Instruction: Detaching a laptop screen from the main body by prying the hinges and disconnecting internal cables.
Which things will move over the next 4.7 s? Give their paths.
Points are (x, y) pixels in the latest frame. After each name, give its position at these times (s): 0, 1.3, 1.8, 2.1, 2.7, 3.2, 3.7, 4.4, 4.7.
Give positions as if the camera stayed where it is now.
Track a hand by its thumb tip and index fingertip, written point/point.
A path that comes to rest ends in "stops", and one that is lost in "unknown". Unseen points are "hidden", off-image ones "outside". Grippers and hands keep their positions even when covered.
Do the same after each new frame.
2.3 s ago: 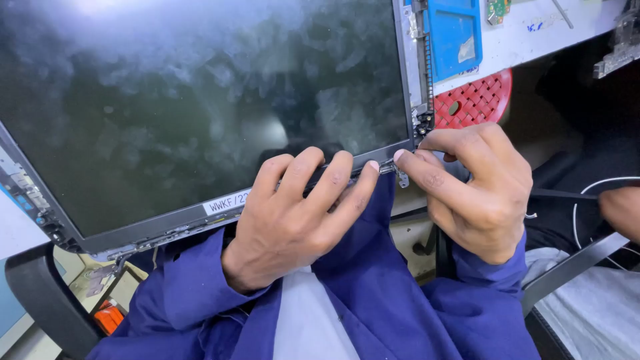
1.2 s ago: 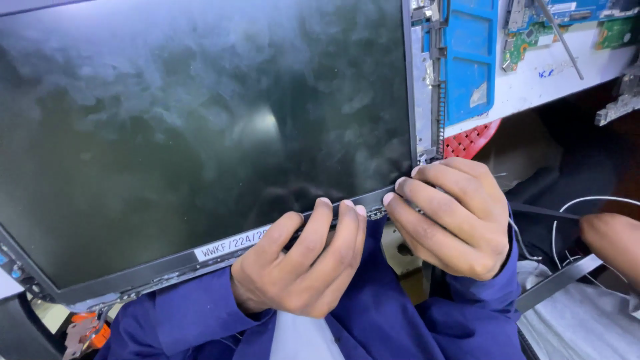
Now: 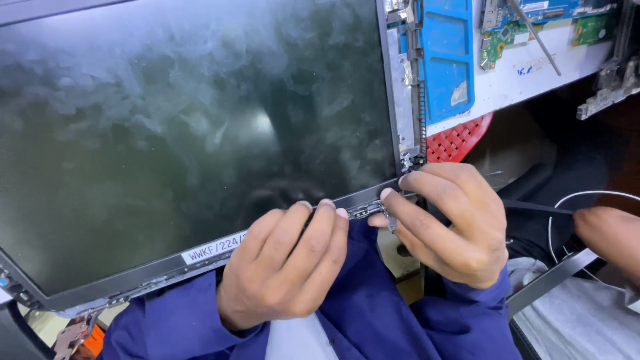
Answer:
laptop screen assembly: (190, 125) (208, 161) (212, 157) (206, 158) (209, 160) (203, 163) (200, 162) (193, 162) (200, 161)
left hand: (344, 219)/(343, 219) (341, 214)/(349, 211) (336, 216)/(345, 218) (335, 211)/(342, 220) (343, 214)/(349, 219) (347, 216)/(354, 204) (341, 216)/(353, 208) (342, 214)/(345, 220) (345, 215)/(347, 221)
right hand: (375, 214)/(387, 197) (425, 187)/(396, 199) (393, 208)/(399, 211) (388, 206)/(397, 207) (386, 207)/(392, 197) (396, 214)/(392, 210) (393, 216)/(387, 213) (427, 182)/(412, 198) (423, 193)/(413, 204)

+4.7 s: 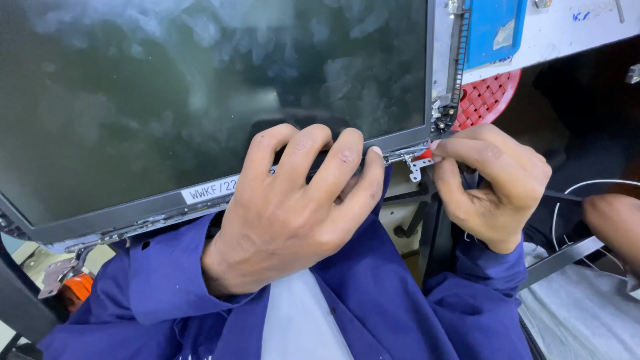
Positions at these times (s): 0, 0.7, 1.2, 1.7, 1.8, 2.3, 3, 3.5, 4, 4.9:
laptop screen assembly: (200, 65) (199, 61) (195, 66) (186, 71) (184, 72) (195, 65) (190, 36) (182, 48) (145, 59) (156, 104)
thin white and black antenna wires: (412, 150) (399, 155) (397, 159) (401, 167) (402, 168) (405, 175) (433, 199) (446, 206) (430, 225) (442, 242)
left hand: (366, 150)/(368, 158) (373, 156)/(369, 161) (371, 161)/(379, 142) (375, 160)/(385, 144) (371, 161)/(382, 145) (371, 157)/(353, 165) (386, 163)/(382, 156) (396, 203)/(393, 180) (384, 215)/(386, 189) (213, 274)/(234, 241)
right hand: (450, 144)/(438, 154) (438, 139)/(416, 137) (420, 170)/(410, 163) (403, 173)/(397, 176) (404, 172)/(397, 172) (428, 192)/(425, 187) (441, 223)/(451, 186) (429, 175)/(433, 169) (427, 190)/(408, 177) (387, 220)/(389, 206)

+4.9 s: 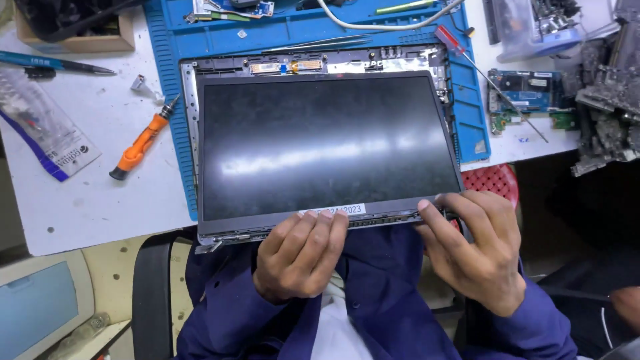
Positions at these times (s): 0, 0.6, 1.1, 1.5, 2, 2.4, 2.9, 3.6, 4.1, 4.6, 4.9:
laptop screen assembly: (325, 150) (333, 146) (331, 139) (332, 138) (332, 140) (334, 145) (336, 151) (337, 153) (317, 140) stops
thin white and black antenna wires: (450, 212) (452, 197) (450, 186) (432, 193) (426, 192) (420, 200) (421, 201) (418, 202) (383, 194) (382, 194) (380, 189)
left hand: (338, 222)/(344, 215) (302, 226)/(310, 222) (312, 221)/(327, 215) (321, 223)/(329, 221) (276, 230)/(300, 227) (279, 239)/(298, 233) (283, 245)/(297, 239) (281, 242)/(286, 243) (237, 243)/(242, 242) (234, 269)/(222, 262) (246, 247)/(237, 249)
right hand: (422, 220)/(422, 205) (382, 216)/(379, 212) (384, 217)/(373, 207) (351, 229)/(346, 212) (353, 222)/(347, 222) (351, 224)/(346, 230) (349, 232)/(340, 237) (350, 230)/(345, 239) (307, 230)/(304, 228) (304, 240)/(299, 235) (296, 240)/(290, 235)

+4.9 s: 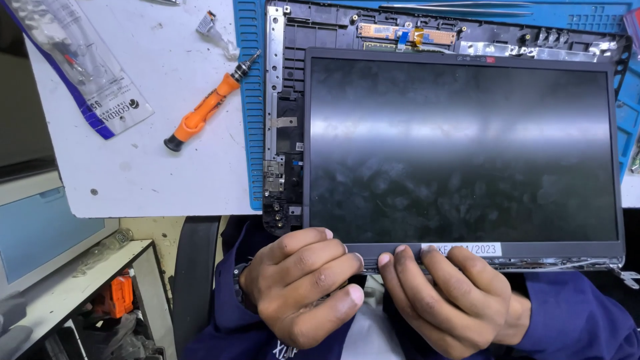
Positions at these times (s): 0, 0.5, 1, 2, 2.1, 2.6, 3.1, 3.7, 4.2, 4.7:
laptop screen assembly: (460, 155) (467, 157) (474, 164) (473, 168) (472, 168) (450, 163) (441, 163) (429, 151) (426, 144) (422, 142)
thin white and black antenna wires: (570, 268) (573, 284) (616, 301) outside outside outside outside (581, 328) (554, 335) (540, 315)
left hand: (351, 289)/(345, 296) (315, 252)/(324, 260) (319, 245)/(318, 248) (469, 286)/(463, 271) (470, 284)/(462, 271) (491, 284)/(488, 271) (524, 292)/(513, 274) (487, 256)/(489, 249) (518, 261)/(512, 255) (510, 260)/(506, 255)
right hand: (396, 273)/(384, 261) (410, 262)/(406, 263) (441, 269)/(433, 274) (504, 284)/(485, 262) (502, 280)/(488, 261) (555, 287)/(539, 268) (528, 287)/(535, 277) (509, 289)/(584, 267) (532, 329)/(540, 311) (528, 261)/(534, 239)

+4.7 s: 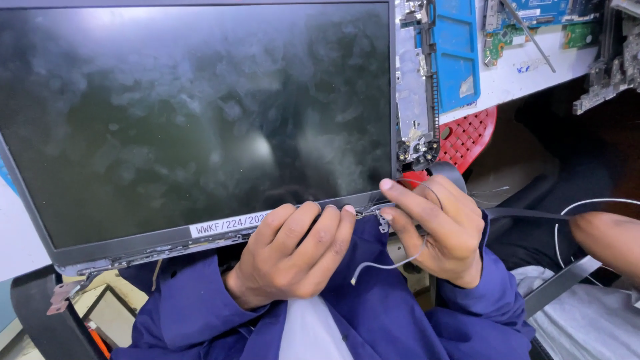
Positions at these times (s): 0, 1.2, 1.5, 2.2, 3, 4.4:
laptop screen assembly: (200, 118) (208, 108) (211, 110) (205, 118) (216, 115) (216, 116)
thin white and black antenna wires: (405, 262) (432, 263) (413, 256) (421, 287) (439, 283) (378, 247)
left hand: (348, 220)/(349, 214) (346, 211)/(348, 209) (347, 209)/(344, 212) (337, 201)/(336, 198) (354, 208)/(354, 201) (352, 224)/(360, 208)
right hand: (387, 208)/(387, 182) (382, 208)/(385, 194) (379, 202)/(388, 198) (392, 219)/(382, 212) (416, 213)/(396, 202) (391, 198)/(380, 197)

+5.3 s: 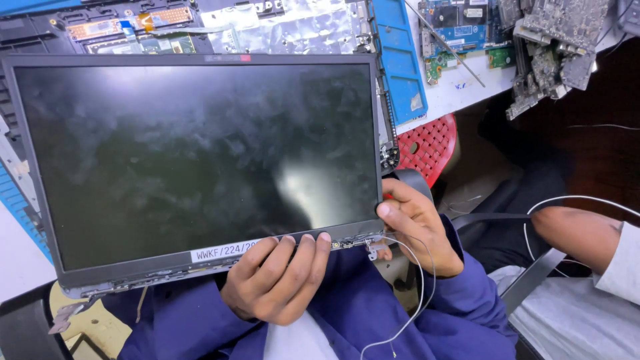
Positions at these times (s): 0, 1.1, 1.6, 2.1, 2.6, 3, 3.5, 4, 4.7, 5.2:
laptop screen assembly: (208, 160) (224, 156) (259, 148) (248, 150) (254, 154) (260, 159) (295, 160) (333, 161) (398, 139) (413, 154)
thin white and black antenna wires: (422, 290) (402, 289) (469, 245) (454, 255) (454, 266) (464, 258) (509, 278) (540, 307) (549, 252) (560, 274)
left hand: (324, 245)/(327, 239) (317, 235)/(311, 271) (288, 241)/(302, 274) (284, 242)/(307, 272) (295, 235)/(310, 264) (298, 234)/(304, 266) (300, 253)/(314, 280) (294, 268)/(299, 292) outside/(259, 316) (217, 291)/(199, 311)
right hand: (380, 207)/(360, 194) (365, 231)/(366, 192) (379, 222)/(385, 168) (365, 274)/(346, 255) (334, 227)/(343, 258) (337, 223)/(345, 258) (362, 235)/(346, 262) (396, 245)/(364, 279) (450, 229)/(413, 263) (454, 228)/(418, 259)

